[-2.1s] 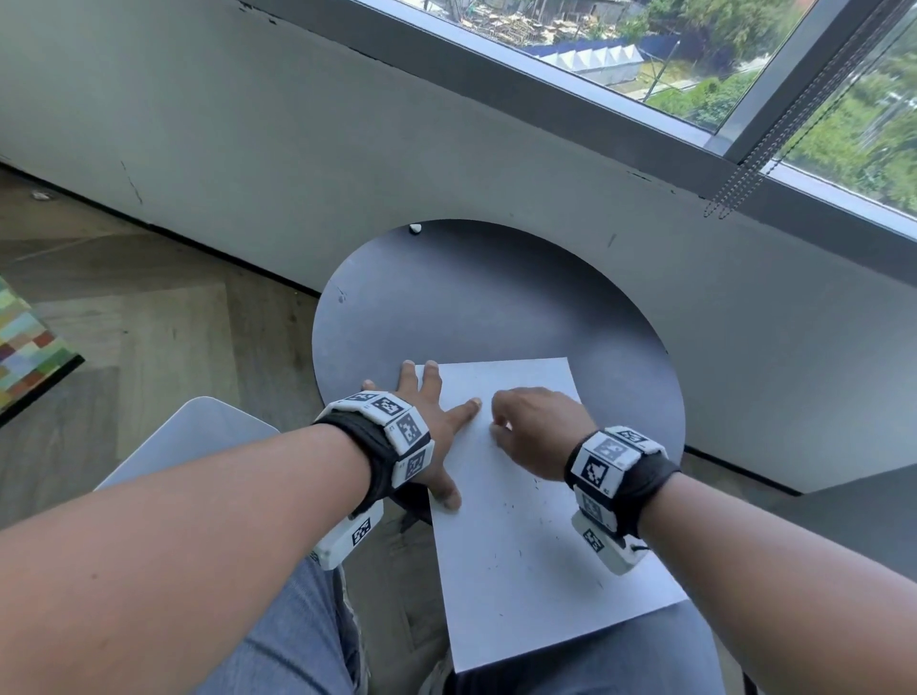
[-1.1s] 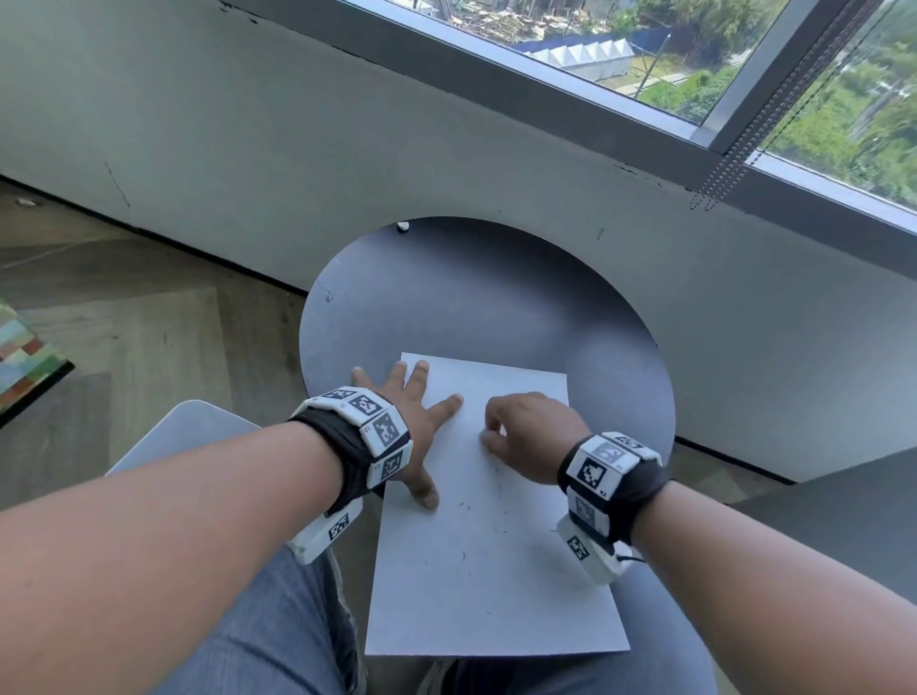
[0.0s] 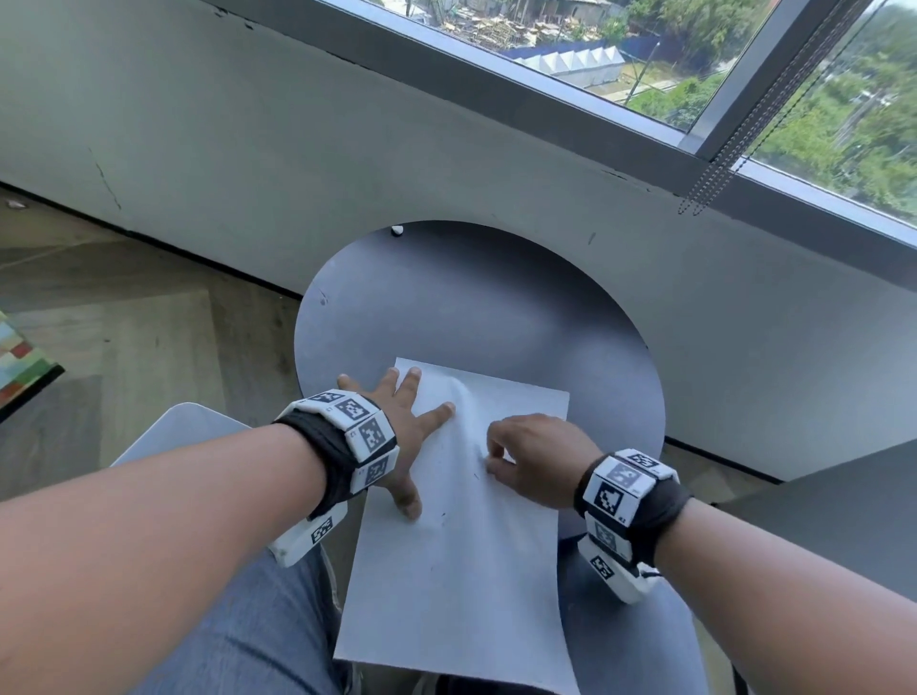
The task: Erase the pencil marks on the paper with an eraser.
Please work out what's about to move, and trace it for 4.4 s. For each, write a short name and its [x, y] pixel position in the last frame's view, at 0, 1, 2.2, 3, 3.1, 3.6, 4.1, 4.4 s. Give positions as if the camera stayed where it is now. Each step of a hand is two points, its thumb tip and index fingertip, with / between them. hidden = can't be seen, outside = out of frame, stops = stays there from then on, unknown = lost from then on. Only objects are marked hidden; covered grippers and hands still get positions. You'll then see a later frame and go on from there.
left hand: [414, 515]/[447, 398] [507, 490]/[492, 396] [503, 493]/[522, 424] [504, 493]/[503, 426] [505, 493]/[494, 425] [498, 482]/[497, 417] [491, 479]/[494, 414] [490, 480]/[495, 416]
right hand: [491, 452]/[503, 454] [529, 426]/[536, 434] [541, 416]/[550, 424] [544, 379]/[551, 387] [542, 384]/[549, 394] [539, 377]/[543, 385] [526, 370]/[534, 379] [500, 400]/[507, 406]

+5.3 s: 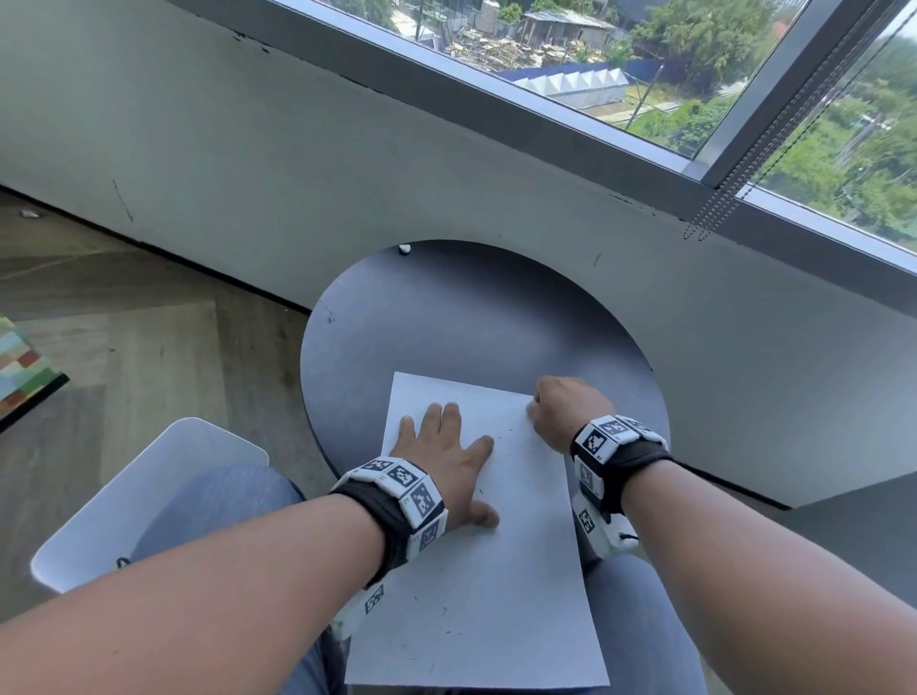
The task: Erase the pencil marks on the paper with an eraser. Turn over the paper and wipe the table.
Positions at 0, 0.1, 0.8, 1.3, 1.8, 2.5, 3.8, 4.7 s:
white sheet of paper: [476, 530] [476, 530] [475, 528] [476, 528] [477, 527] [476, 529] [474, 528] [427, 501]
left hand: [497, 515]/[485, 436] [493, 506]/[483, 436] [486, 500]/[491, 433] [486, 500]/[489, 435] [485, 502]/[489, 435] [486, 501]/[491, 434] [485, 505]/[487, 439] [337, 454]/[335, 460]
right hand: [539, 402]/[545, 412] [521, 408]/[528, 416] [490, 398]/[497, 406] [495, 404]/[502, 411] [484, 405]/[492, 413] [470, 392]/[477, 399] [506, 392]/[511, 400] [493, 437]/[507, 449]

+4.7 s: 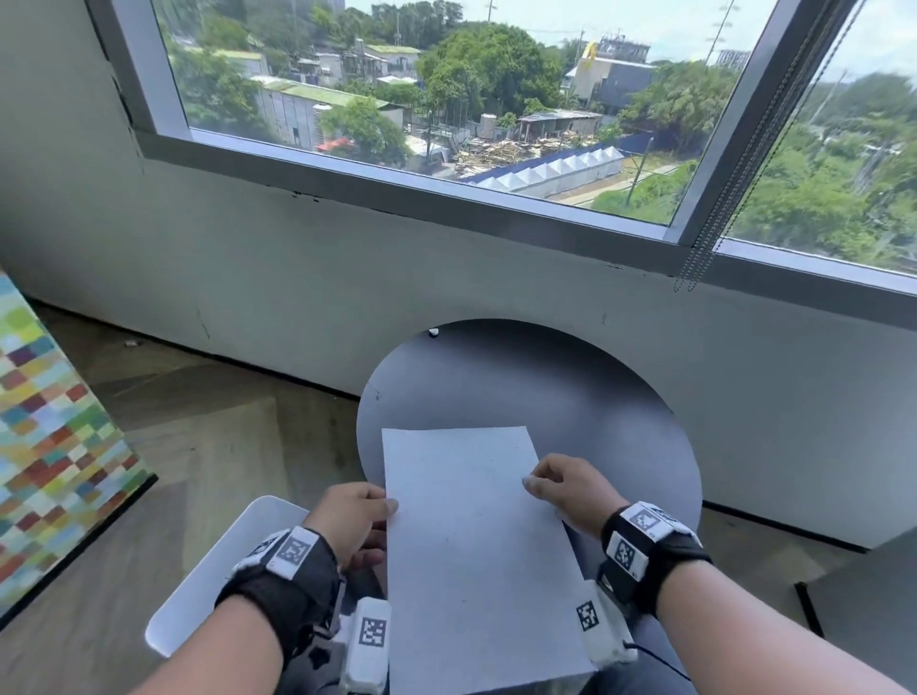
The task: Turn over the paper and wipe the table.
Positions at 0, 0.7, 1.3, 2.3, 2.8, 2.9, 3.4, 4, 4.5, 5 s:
white sheet of paper: [473, 545] [448, 505] [448, 467] [462, 307] [463, 323] [466, 368] [460, 366] [546, 454] [580, 490] [580, 470]
small grey eraser: hidden hidden hidden [530, 376] [524, 395] [517, 429] [515, 430] [630, 452] [656, 496] [556, 462]
left hand: [392, 507]/[392, 511] [373, 489]/[362, 486] [372, 452]/[364, 451] [375, 345]/[376, 369] [384, 365]/[372, 391] [392, 402]/[380, 425] [385, 406]/[376, 429] [456, 461]/[459, 451] [527, 477]/[513, 487] [533, 558]/[523, 514]
right hand: [524, 482]/[538, 492] [519, 477]/[533, 486] [513, 447]/[525, 452] [532, 379]/[534, 386] [525, 396]/[528, 401] [516, 425]/[522, 432] [515, 424]/[524, 433] [626, 450]/[634, 465] [650, 496]/[661, 510] [549, 464]/[551, 467]

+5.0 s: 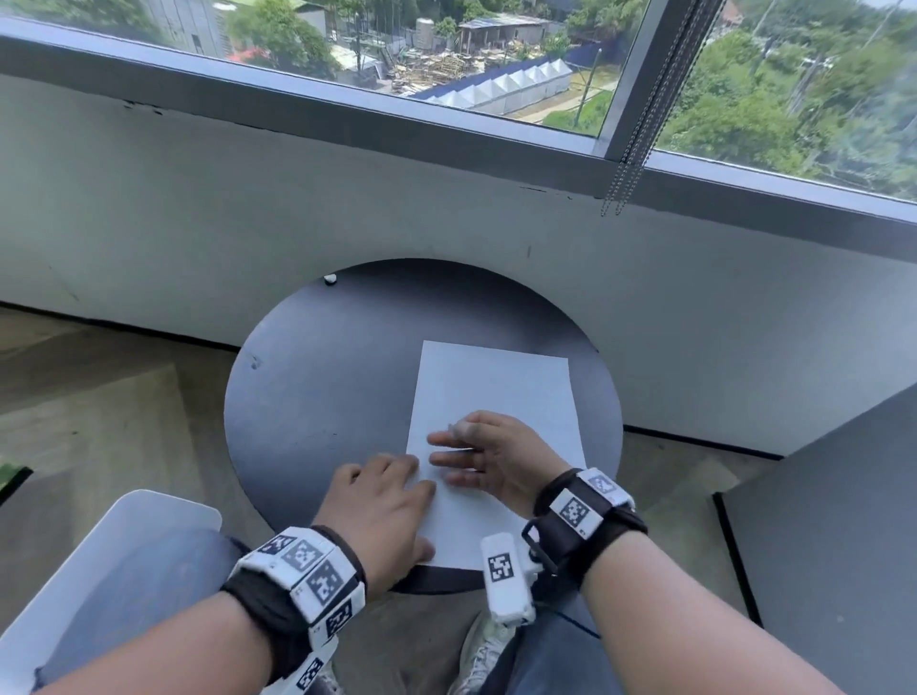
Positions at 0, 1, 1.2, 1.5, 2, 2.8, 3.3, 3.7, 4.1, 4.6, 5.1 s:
white sheet of paper: [494, 430] [474, 452] [474, 454] [475, 453] [477, 456] [460, 437] [460, 437] [463, 432] [461, 431] [463, 440] [464, 438]
small grey eraser: [460, 428] [497, 392] [456, 392] [551, 363] [548, 361] [534, 437] [535, 440] [474, 485] [491, 442] [509, 338] [507, 339]
left hand: [435, 539]/[429, 486] [424, 573]/[399, 544] [424, 576]/[402, 541] [421, 590]/[406, 550] [418, 586]/[415, 550] [480, 638]/[476, 534] [420, 547]/[388, 470] [440, 588]/[426, 496] [434, 582]/[430, 491] [416, 621]/[398, 559] [423, 623]/[408, 540]
right hand: [452, 431]/[454, 434] [495, 394]/[493, 396] [452, 393]/[448, 399] [547, 363]/[537, 362] [546, 364]/[534, 364] [532, 435]/[526, 437] [531, 436]/[526, 438] [480, 481]/[477, 487] [494, 442]/[492, 446] [506, 340]/[501, 345] [511, 338]/[504, 340]

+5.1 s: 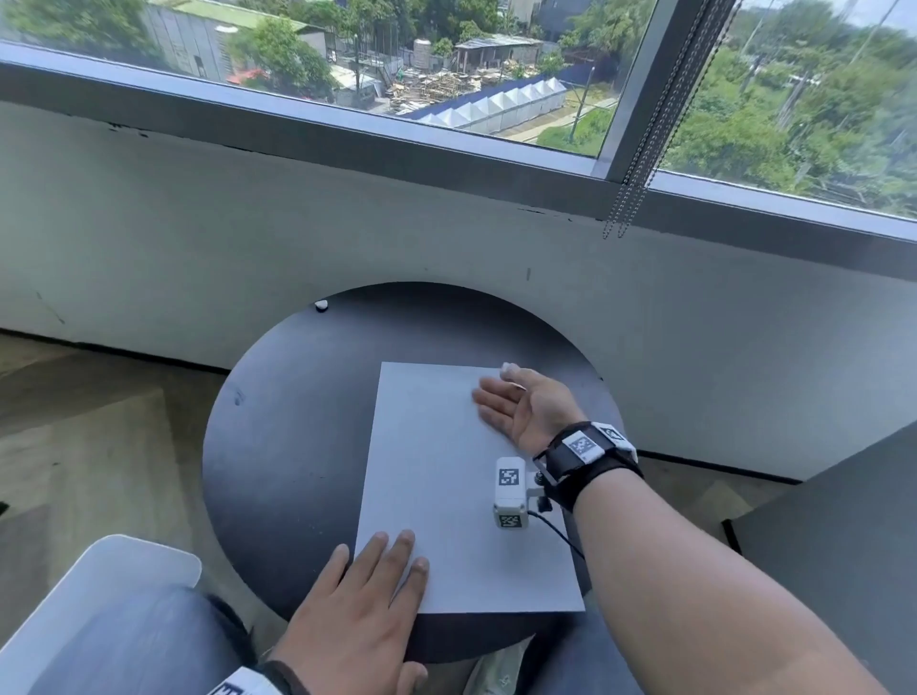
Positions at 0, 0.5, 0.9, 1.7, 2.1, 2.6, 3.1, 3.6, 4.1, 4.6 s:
small grey eraser: [507, 370] [477, 512] [525, 483] [423, 500] [405, 505] [506, 481] [524, 437] [525, 461] [525, 490] [526, 524]
left hand: outside/[401, 597] [390, 654]/[376, 604] [369, 645]/[372, 579] [364, 668]/[373, 571] [372, 658]/[373, 571] [465, 576]/[440, 530] [501, 542]/[480, 445] [500, 549]/[486, 435] [501, 548]/[485, 436] [500, 545]/[459, 461]
right hand: [510, 369]/[504, 372] [478, 512]/[475, 524] [519, 487]/[512, 487] [420, 499]/[415, 508] [403, 504]/[402, 510] [505, 482]/[503, 488] [526, 430]/[536, 437] [513, 464]/[523, 468] [509, 478]/[519, 480] [525, 530]/[526, 531]

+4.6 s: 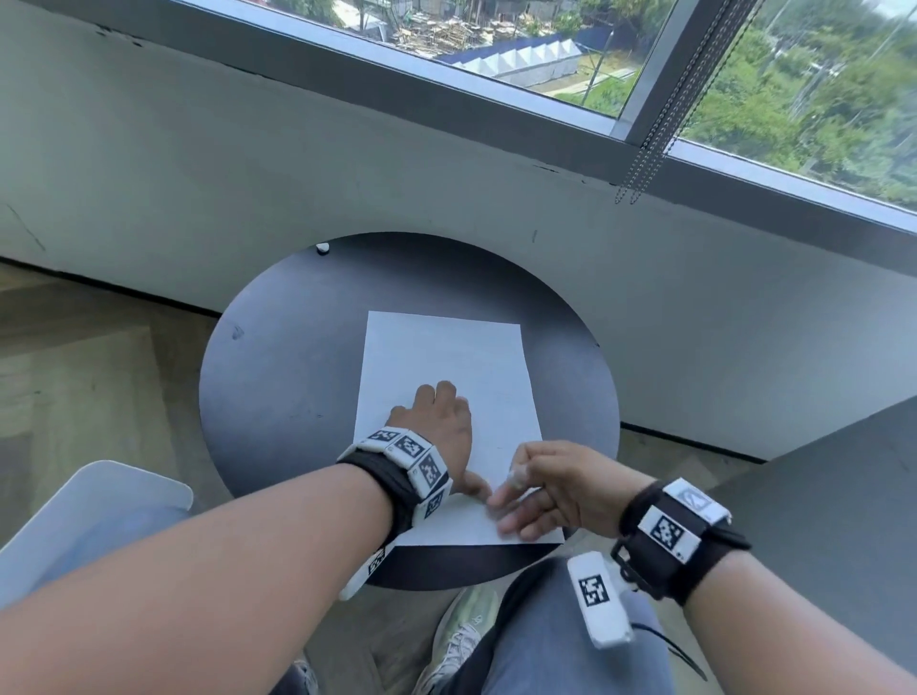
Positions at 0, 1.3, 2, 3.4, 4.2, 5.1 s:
white sheet of paper: [451, 418] [446, 477] [446, 310] [459, 281] [452, 284] [452, 284]
small grey eraser: [519, 471] [547, 425] [532, 323] [469, 307] stops
left hand: [490, 491]/[454, 411] [437, 602]/[477, 542] [413, 276]/[424, 278] [387, 332]/[398, 293] [314, 385]/[320, 338] [274, 420]/[271, 362]
right hand: [517, 477]/[518, 477] [547, 422]/[548, 429] [525, 321]/[531, 334] [424, 420]/[453, 366] [387, 403]/[418, 351] [349, 409]/[384, 357]

